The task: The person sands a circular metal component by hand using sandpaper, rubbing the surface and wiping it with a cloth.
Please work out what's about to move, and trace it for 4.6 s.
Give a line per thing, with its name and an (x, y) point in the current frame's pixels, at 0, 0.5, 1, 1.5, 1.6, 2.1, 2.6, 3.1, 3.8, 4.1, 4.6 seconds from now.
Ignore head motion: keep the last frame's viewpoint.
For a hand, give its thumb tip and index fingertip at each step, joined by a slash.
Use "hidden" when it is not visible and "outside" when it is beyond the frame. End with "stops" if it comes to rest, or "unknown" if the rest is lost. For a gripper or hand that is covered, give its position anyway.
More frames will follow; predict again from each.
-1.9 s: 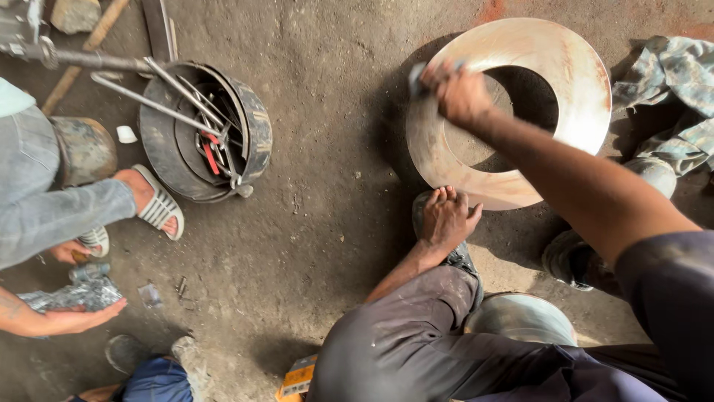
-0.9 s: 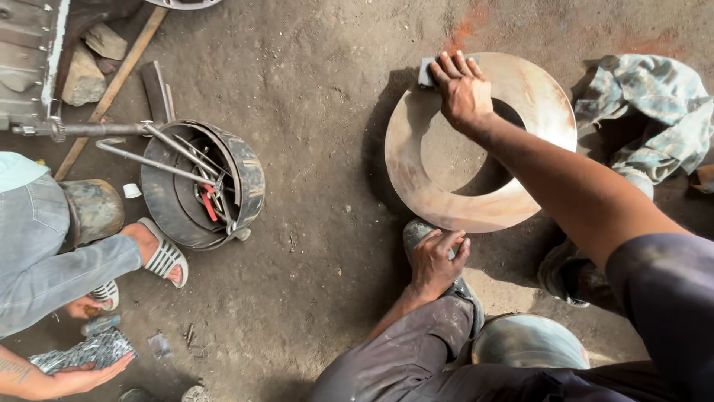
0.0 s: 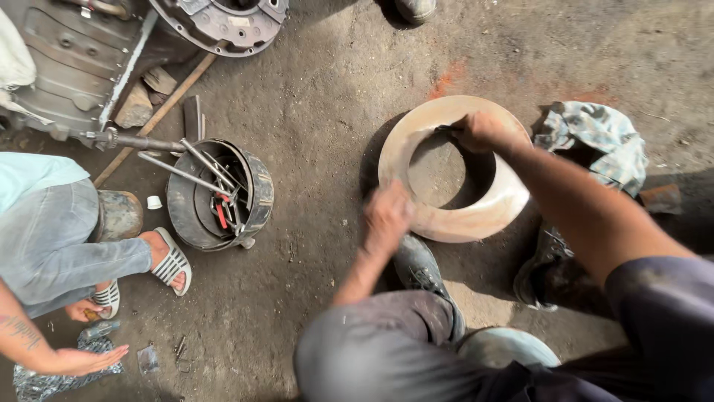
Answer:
folded grey sandpaper: (456, 127) (572, 24) outside (635, 101) (636, 120) (584, 105) (540, 184) (528, 172) (502, 114) (531, 163) (524, 160)
left hand: (409, 201)/(407, 197) (392, 121)/(374, 96) (518, 137)/(502, 123) (481, 215)/(466, 201) (501, 209)/(489, 197) (484, 196)/(447, 161) (520, 198)/(534, 176) (528, 196)/(531, 177) (511, 128)/(507, 118) (529, 172)/(525, 159) (526, 167)/(524, 153)
right hand: (456, 129)/(452, 122) (606, 22)/(598, 18) outside (659, 101)/(663, 84) (646, 115)/(650, 93) (586, 107)/(591, 98) (542, 198)/(530, 181) (555, 197)/(541, 176) (525, 139)/(513, 120) (540, 188)/(532, 163) (539, 183)/(531, 159)

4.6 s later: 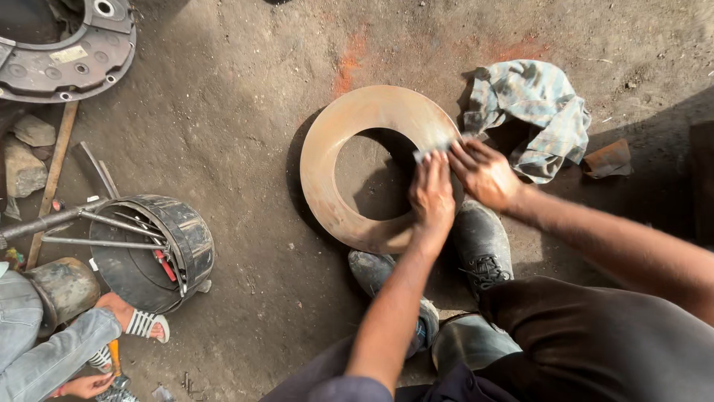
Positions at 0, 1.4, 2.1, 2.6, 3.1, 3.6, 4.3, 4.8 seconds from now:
folded grey sandpaper: (440, 151) (440, 150) (437, 122) (444, 126) (444, 135) (450, 157) (447, 91) (433, 109)
left hand: (440, 163)/(436, 147) (443, 168)/(439, 150) (444, 137)/(441, 122) (448, 142)/(443, 131) (447, 148)/(441, 131) (446, 171)/(448, 152) (448, 108)/(445, 98) (437, 124)/(433, 115)
right hand: (460, 168)/(448, 146) (462, 176)/(449, 149) (461, 147)/(451, 128) (467, 151)/(455, 130) (464, 154)/(455, 134) (472, 180)/(461, 152) (471, 125)/(459, 106) (455, 131)/(444, 116)

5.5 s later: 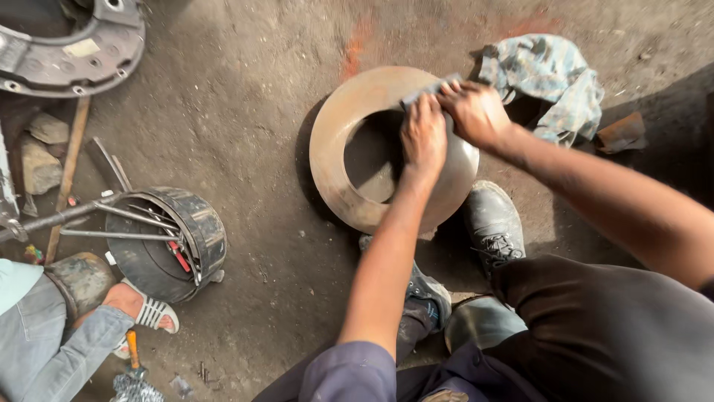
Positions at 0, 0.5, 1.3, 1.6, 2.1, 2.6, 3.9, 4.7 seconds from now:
folded grey sandpaper: (431, 93) (419, 98) (411, 116) (411, 123) (431, 121) (385, 99) (331, 153) (425, 99)
left hand: (436, 111)/(430, 105) (426, 117)/(420, 109) (412, 134)/(406, 116) (420, 138)/(416, 118) (424, 123)/(417, 106) (394, 121)/(391, 107) (356, 162)/(345, 142) (416, 111)/(412, 98)
right hand: (455, 117)/(441, 101) (439, 116)/(435, 106) (426, 140)/(413, 119) (446, 161)/(433, 128) (439, 192)/(441, 150) (436, 192)/(447, 146) (440, 185)/(448, 138) (438, 192)/(446, 144)

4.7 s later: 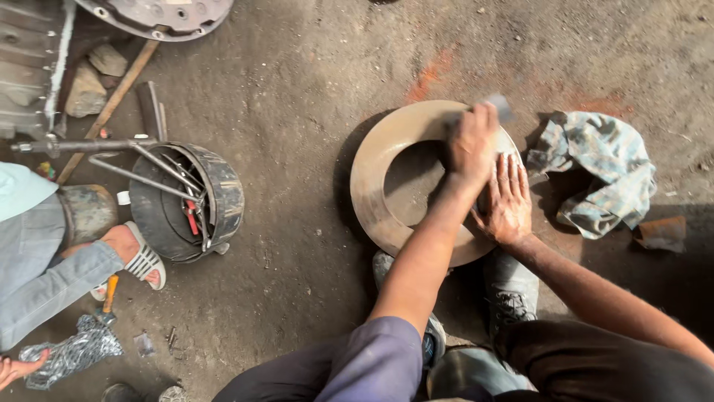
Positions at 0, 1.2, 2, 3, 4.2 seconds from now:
folded grey sandpaper: (489, 112) (474, 108) (484, 155) (486, 121) (495, 201)
left hand: (475, 121)/(475, 107) (465, 120)/(469, 98) (490, 170)/(488, 155) (493, 137)/(489, 124) (496, 209)/(499, 193)
right hand: (472, 204)/(495, 160) (518, 147)/(516, 113) (506, 180)/(499, 154) (506, 149)/(498, 127) (510, 222)/(510, 192)

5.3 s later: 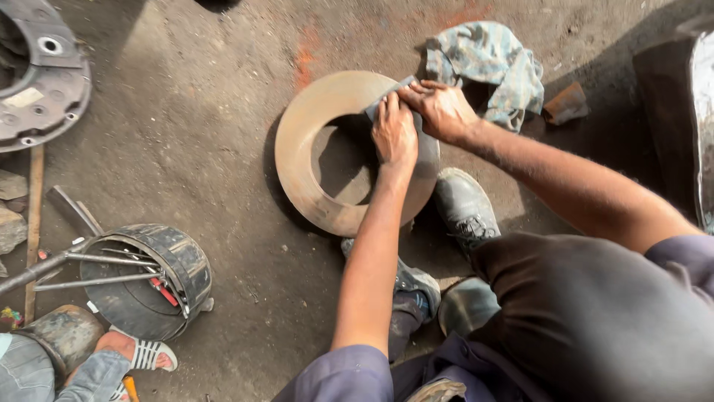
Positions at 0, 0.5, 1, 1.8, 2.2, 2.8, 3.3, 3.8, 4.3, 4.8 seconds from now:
folded grey sandpaper: (392, 97) (394, 78) (389, 58) (406, 136) (348, 83) (359, 107) (331, 90) (325, 75) (306, 83) (287, 92)
left hand: (408, 112)/(400, 100) (408, 91)/(400, 80) (404, 80)/(396, 67) (414, 140)/(402, 122) (364, 95)/(351, 80) (369, 114)/(357, 100) (344, 96)/(334, 83) (327, 82)/(325, 72) (319, 77)/(319, 77) (304, 108)/(309, 93)
right hand: (422, 118)/(406, 90) (428, 101)/(410, 78) (424, 87)/(407, 64) (429, 143)/(413, 118) (379, 94)/(361, 72) (380, 118)/(361, 97) (362, 97)/(339, 75) (352, 82)/(345, 68) (324, 84)/(316, 67) (328, 110)/(310, 89)

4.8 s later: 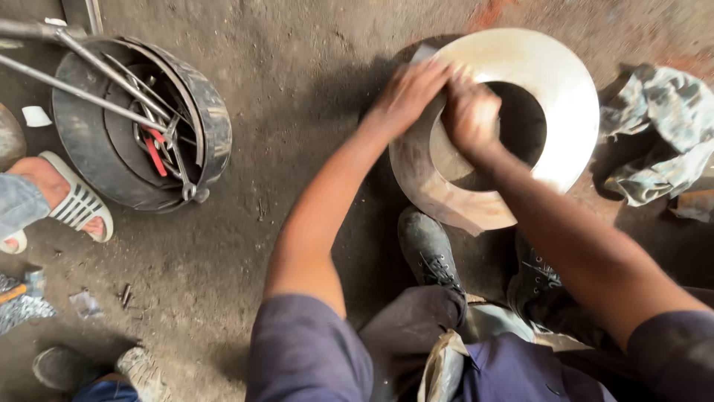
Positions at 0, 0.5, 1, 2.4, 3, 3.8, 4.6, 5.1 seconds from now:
folded grey sandpaper: (427, 58) (416, 64) (397, 182) (400, 152) (408, 167) (402, 146) (431, 208) (412, 171)
left hand: (433, 85)/(447, 73) (425, 79)/(431, 73) (404, 188)/(402, 176) (411, 162)/(409, 149) (419, 171)/(418, 160) (414, 164)/(416, 148) (432, 219)/(432, 203) (425, 189)/(425, 176)
right hand: (455, 101)/(454, 71) (445, 97)/(438, 65) (422, 200)/(409, 170) (424, 167)/(418, 147) (432, 187)/(428, 157) (427, 166)/(424, 146) (444, 227)/(436, 198) (437, 191)/(433, 166)

